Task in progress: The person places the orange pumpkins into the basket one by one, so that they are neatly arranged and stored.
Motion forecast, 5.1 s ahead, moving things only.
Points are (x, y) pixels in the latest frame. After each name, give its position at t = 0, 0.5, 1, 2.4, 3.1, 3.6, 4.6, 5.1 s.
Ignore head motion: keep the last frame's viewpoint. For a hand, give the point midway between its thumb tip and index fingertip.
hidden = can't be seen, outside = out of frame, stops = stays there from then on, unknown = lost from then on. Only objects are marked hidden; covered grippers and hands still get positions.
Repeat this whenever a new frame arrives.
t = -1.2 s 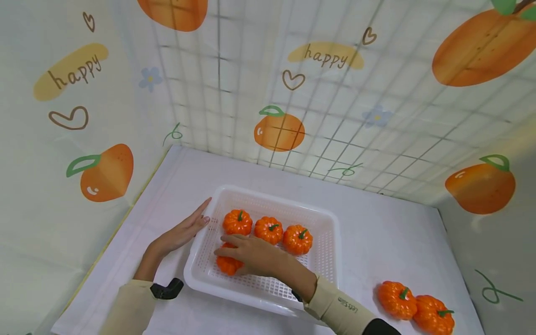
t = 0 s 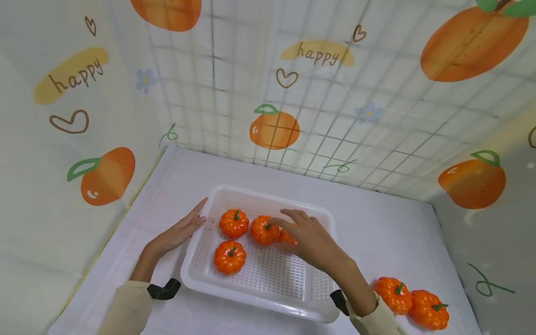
small orange pumpkin: (392, 295) (392, 295) (392, 295) (384, 308) (390, 279) (368, 257) (301, 242) (272, 252)
right hand: (292, 232) (354, 240) (378, 254) (391, 288) (395, 264) (373, 245) (311, 238) (282, 251)

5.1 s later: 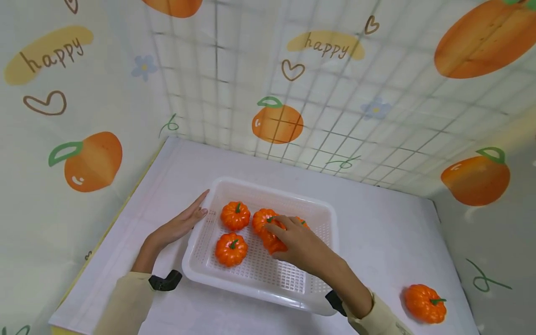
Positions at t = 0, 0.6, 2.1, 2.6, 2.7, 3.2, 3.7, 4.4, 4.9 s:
small orange pumpkin: (276, 238) (264, 250) stops
right hand: (284, 239) (274, 252) (276, 248) (309, 230) (319, 228) (372, 238) (408, 259) (431, 277) (426, 284)

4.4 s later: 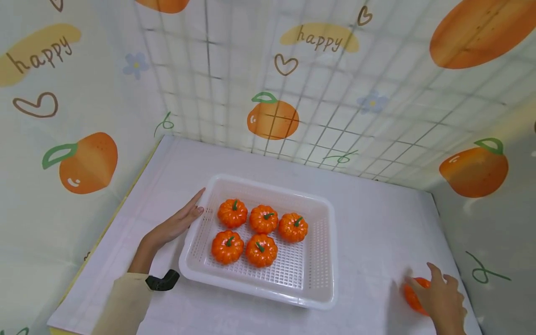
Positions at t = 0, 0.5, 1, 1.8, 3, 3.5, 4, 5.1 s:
small orange pumpkin: (420, 295) (422, 295) (421, 294) (401, 258) (323, 219) (292, 229) (290, 243) (289, 258)
right hand: (430, 270) (425, 277) (423, 279) (406, 243) (329, 216) (304, 232) (299, 244) (295, 250)

